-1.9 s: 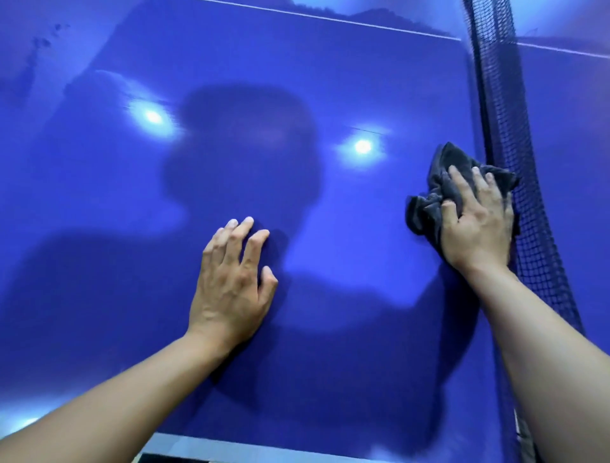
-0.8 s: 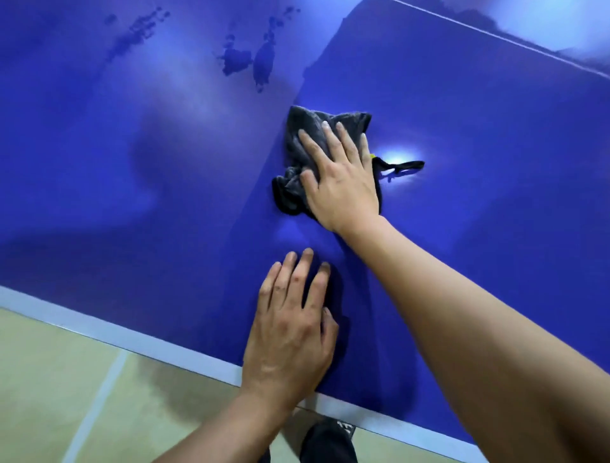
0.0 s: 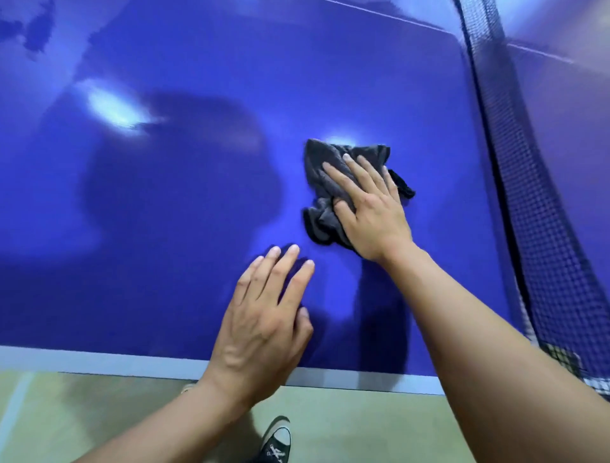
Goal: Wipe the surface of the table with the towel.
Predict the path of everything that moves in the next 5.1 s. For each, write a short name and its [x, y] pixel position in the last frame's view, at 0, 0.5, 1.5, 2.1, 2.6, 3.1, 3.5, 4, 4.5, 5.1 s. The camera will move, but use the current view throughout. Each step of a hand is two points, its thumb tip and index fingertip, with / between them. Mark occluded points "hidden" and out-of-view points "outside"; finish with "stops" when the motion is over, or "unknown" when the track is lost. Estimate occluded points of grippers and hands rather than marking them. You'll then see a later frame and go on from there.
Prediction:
dark gray towel: [349, 193] [464, 212] [97, 203] [143, 286] [453, 329] [469, 244] [459, 150] [448, 52] [446, 55] [437, 205]
left hand: [297, 305]/[300, 263] [313, 317]/[315, 272] outside outside [298, 356]/[308, 324] [382, 273]/[381, 242] [375, 166]/[368, 148] [375, 101]/[369, 80] [374, 99]/[368, 80] [293, 249]/[287, 215]
right hand: [342, 199]/[330, 164] [454, 218]/[456, 187] [67, 217]/[77, 169] [117, 301]/[114, 250] [442, 340]/[445, 293] [455, 251]/[462, 213] [446, 153]/[455, 124] [436, 53]/[442, 32] [434, 56]/[437, 34] [422, 213]/[430, 180]

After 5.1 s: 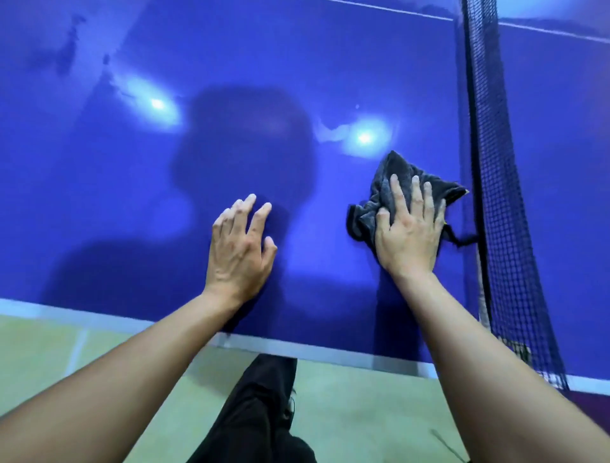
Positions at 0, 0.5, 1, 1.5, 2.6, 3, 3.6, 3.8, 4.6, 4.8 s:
dark gray towel: [402, 203] [308, 266] [75, 259] [45, 180] outside [78, 51] outside outside outside [27, 73]
left hand: [263, 242]/[260, 212] [96, 327]/[100, 294] outside outside [8, 76]/[16, 50] [12, 75]/[16, 50] outside outside outside outside
right hand: [386, 211]/[398, 179] [289, 273]/[308, 235] [51, 274]/[63, 229] [24, 191]/[35, 152] outside [61, 57]/[71, 29] outside outside outside [11, 79]/[25, 49]

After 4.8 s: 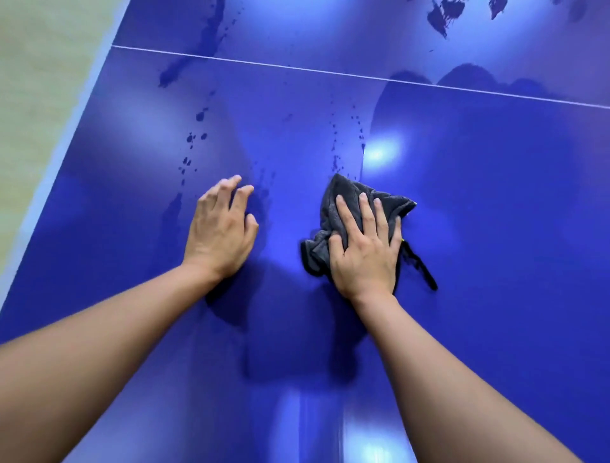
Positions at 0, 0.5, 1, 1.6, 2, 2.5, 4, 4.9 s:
dark gray towel: [357, 227] [365, 88] [359, 76] [313, 289] outside [239, 393] [239, 115] outside
left hand: [243, 217]/[241, 192] [238, 167]/[234, 139] [236, 165]/[234, 138] [204, 331]/[202, 297] outside [147, 437]/[154, 395] [127, 200]/[122, 170] outside
right hand: [338, 235]/[345, 199] [350, 93]/[355, 70] [343, 81]/[344, 59] [292, 304]/[290, 262] outside/[248, 448] [219, 406]/[210, 358] [223, 126]/[221, 97] outside/[84, 461]

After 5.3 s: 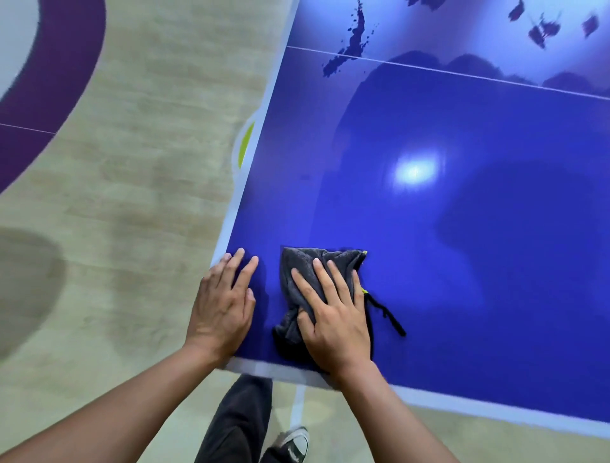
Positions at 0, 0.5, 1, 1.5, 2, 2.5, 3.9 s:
dark gray towel: [321, 301] [359, 133] [318, 68] [372, 73] [309, 77] [312, 173] [258, 202]
left hand: [248, 291]/[250, 265] [280, 142]/[282, 123] [282, 136]/[282, 113] [281, 134]/[282, 113] [280, 133]/[280, 116] [239, 236]/[244, 219] [214, 224]/[222, 201]
right hand: [305, 309]/[302, 269] [344, 136]/[350, 112] [305, 70]/[305, 51] [360, 75]/[370, 59] [300, 80]/[298, 61] [296, 178]/[298, 152] [242, 206]/[240, 179]

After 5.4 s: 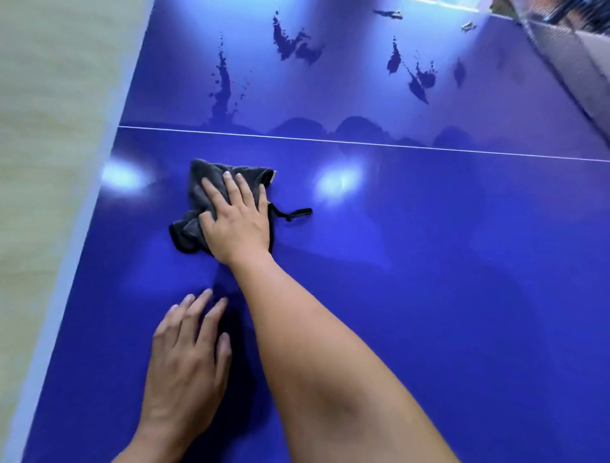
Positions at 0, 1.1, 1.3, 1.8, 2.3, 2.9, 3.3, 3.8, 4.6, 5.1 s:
dark gray towel: [227, 205] [315, 160] [206, 153] [167, 175] [427, 215] [335, 231] [92, 293] [238, 288] [470, 320] [101, 422]
left hand: [221, 334]/[216, 303] [216, 291]/[205, 261] [153, 311]/[144, 275] [149, 315]/[142, 278] [286, 328]/[274, 294] [160, 432]/[148, 384] outside/[87, 458] outside/[229, 438] outside outside
right hand: [206, 212]/[208, 181] [302, 161]/[310, 138] [187, 158]/[191, 130] [150, 182]/[145, 153] [419, 221]/[420, 196] [320, 236]/[330, 206] [63, 314]/[59, 269] [222, 302]/[215, 264] [455, 325]/[466, 293] [64, 456]/[67, 393]

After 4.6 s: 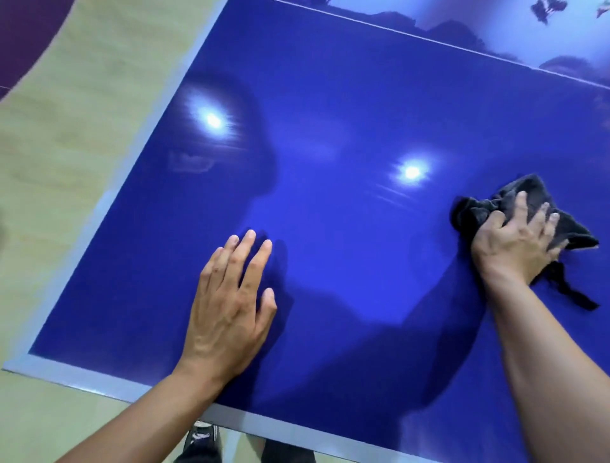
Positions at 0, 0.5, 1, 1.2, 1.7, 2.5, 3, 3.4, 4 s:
dark gray towel: [519, 220] [176, 174] [234, 208] [368, 241] [551, 333] [78, 278] [223, 349] [497, 446] [548, 279]
left hand: [263, 288]/[262, 244] [76, 355]/[83, 305] [170, 391]/[176, 337] [230, 407]/[235, 352] [274, 421]/[279, 369] outside outside/[106, 408] outside [430, 328]/[420, 291]
right hand: [500, 216]/[525, 197] [149, 183]/[159, 145] [213, 216]/[217, 178] [350, 249]/[356, 211] [538, 337]/[553, 302] [43, 292]/[61, 244] [199, 358]/[211, 308] [474, 452]/[490, 400] [528, 280]/[552, 250]

